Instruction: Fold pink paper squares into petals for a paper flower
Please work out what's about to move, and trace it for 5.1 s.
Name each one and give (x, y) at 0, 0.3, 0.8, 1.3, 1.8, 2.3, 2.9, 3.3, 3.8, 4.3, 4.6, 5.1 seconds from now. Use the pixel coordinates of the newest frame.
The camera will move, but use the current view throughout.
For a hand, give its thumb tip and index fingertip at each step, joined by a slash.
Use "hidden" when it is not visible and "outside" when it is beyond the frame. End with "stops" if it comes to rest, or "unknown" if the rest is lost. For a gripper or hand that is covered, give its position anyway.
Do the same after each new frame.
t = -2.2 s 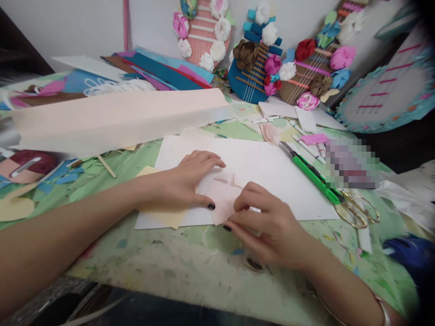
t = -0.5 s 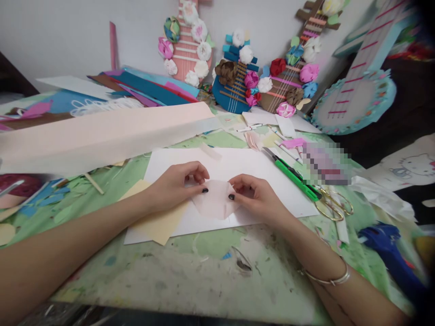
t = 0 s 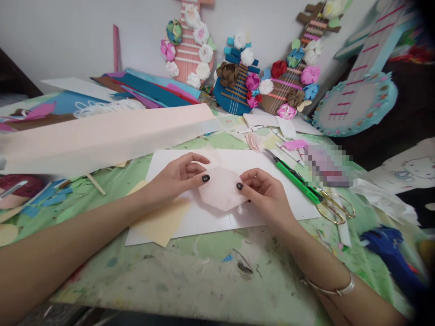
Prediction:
pale pink paper square: (222, 188) (218, 190) (217, 215) (224, 192) (229, 197) (221, 191) (220, 193) (221, 192) (221, 189) stops
left hand: (209, 177)/(211, 165) (211, 187)/(211, 170) (214, 189)/(216, 179) (221, 212)/(212, 200) (213, 206)/(216, 210) (203, 192)/(206, 199) (206, 198)/(205, 200) (206, 194)/(209, 201) (204, 195)/(206, 199) (209, 191)/(205, 198) (209, 190)/(204, 197) (207, 190)/(207, 194)
right hand: (237, 186)/(241, 183) (244, 183)/(240, 180) (237, 198)/(231, 200) (248, 190)/(244, 189) (246, 197)/(245, 197) (239, 191)/(231, 195) (237, 198)/(234, 197) (236, 199)/(236, 199) (237, 197)/(236, 198) (235, 194)/(238, 198) stops

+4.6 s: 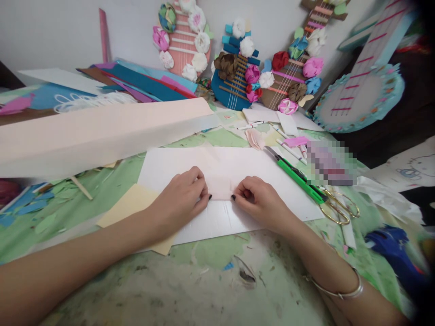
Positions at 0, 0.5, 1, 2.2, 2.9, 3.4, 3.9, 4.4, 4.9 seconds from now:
pale pink paper square: (220, 188) (220, 188) (221, 187) (219, 190) (220, 193) (223, 199) (224, 201) (222, 199) (220, 192)
left hand: (207, 192)/(203, 200) (206, 192)/(205, 196) (213, 200)/(214, 204) (207, 204)/(208, 207) (201, 199)/(201, 201) (212, 213)/(214, 212) (217, 217)/(210, 212) (210, 204)/(214, 208) (206, 188)/(211, 197)
right hand: (237, 196)/(240, 200) (239, 197)/(240, 199) (235, 200)/(223, 205) (242, 205)/(235, 212) (241, 215)/(232, 225) (248, 192)/(227, 187) (235, 195)/(235, 201) (230, 199)/(231, 197) (242, 191)/(235, 193)

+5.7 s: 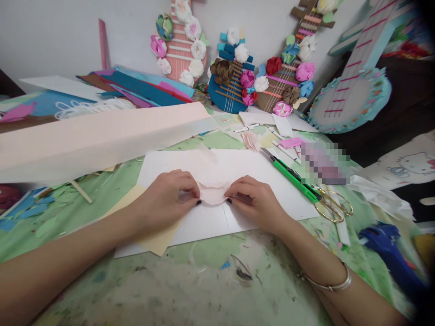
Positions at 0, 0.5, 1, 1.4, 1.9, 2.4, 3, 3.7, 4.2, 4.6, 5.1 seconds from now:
left hand: (197, 195)/(199, 201) (199, 194)/(197, 199) (198, 195)/(196, 199) (198, 195)/(195, 199) (196, 196)/(196, 200) (201, 196)/(206, 203) (201, 194)/(208, 199) (202, 201)/(217, 198) (202, 203)/(218, 198) (200, 202)/(209, 199) (195, 197)/(197, 199)
right hand: (234, 199)/(226, 199) (231, 195)/(230, 197) (234, 196)/(233, 199) (236, 196)/(230, 195) (234, 199)/(226, 198) (232, 202)/(220, 205) (233, 204)/(226, 198) (233, 201)/(223, 205) (232, 203)/(220, 202) (230, 205)/(221, 207) (237, 208)/(225, 210)

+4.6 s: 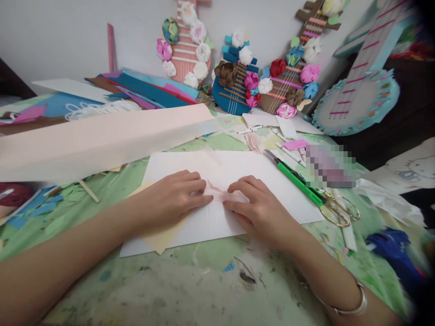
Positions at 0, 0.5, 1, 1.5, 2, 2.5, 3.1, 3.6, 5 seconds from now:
left hand: (204, 203)/(213, 201) (199, 198)/(201, 201) (195, 194)/(199, 200) (211, 201)/(212, 188) (216, 196)/(217, 190) (218, 197)/(220, 190) (216, 201)/(223, 195) (215, 200)/(224, 187) (203, 188)/(212, 185)
right hand: (234, 207)/(225, 208) (241, 210)/(229, 212) (239, 206)/(230, 203) (229, 203)/(227, 195) (225, 204)/(225, 198) (230, 195)/(233, 196) (235, 194)/(235, 194) (235, 197)/(235, 196) (246, 201)/(238, 194)

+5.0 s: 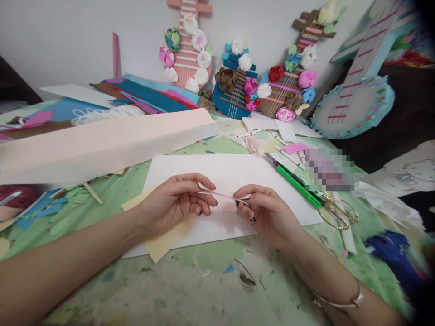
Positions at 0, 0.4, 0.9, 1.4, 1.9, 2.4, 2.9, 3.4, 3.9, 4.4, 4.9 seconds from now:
pale pink paper square: (224, 197) (224, 199) (221, 197) (220, 202) (216, 208) (221, 208) (220, 203) (220, 201) (219, 210) (223, 205) (222, 201)
left hand: (203, 190)/(212, 188) (210, 186)/(210, 190) (216, 191)/(214, 191) (222, 201)/(219, 204) (223, 211)/(220, 212) (219, 202)/(214, 206) (214, 190)/(211, 193) (213, 189)/(212, 191) (220, 203)/(220, 206) (219, 198)/(215, 202) (216, 192)/(212, 196)
right hand: (245, 203)/(238, 196) (241, 196)/(235, 199) (228, 205)/(226, 199) (225, 210)/(223, 213) (219, 216)/(218, 221) (224, 212)/(224, 216) (227, 205)/(227, 209) (227, 206)/(226, 210) (219, 213)/(217, 212) (223, 216)/(220, 208) (231, 203)/(229, 208)

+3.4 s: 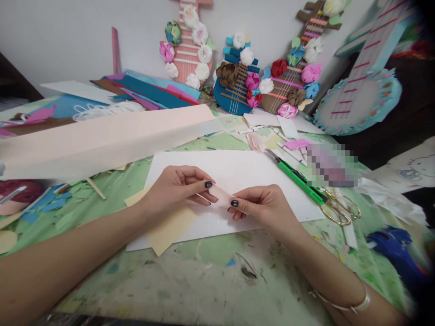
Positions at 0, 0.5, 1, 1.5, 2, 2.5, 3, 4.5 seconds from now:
pale pink paper square: (222, 197) (221, 205) (225, 200) (224, 196) (224, 200) (226, 195) (226, 188) (223, 205)
left hand: (215, 184)/(213, 186) (222, 198)/(222, 201) (220, 193)/(217, 197) (218, 187)/(213, 191) (221, 196)/(218, 198) (217, 189)/(212, 193) (214, 185)/(206, 192) (220, 202)/(219, 205)
right hand: (229, 201)/(228, 205) (221, 208)/(219, 207) (225, 211)/(222, 203) (233, 197)/(231, 203) (227, 197)/(227, 206) (235, 190)/(237, 199) (241, 184)/(245, 199) (231, 200)/(227, 187)

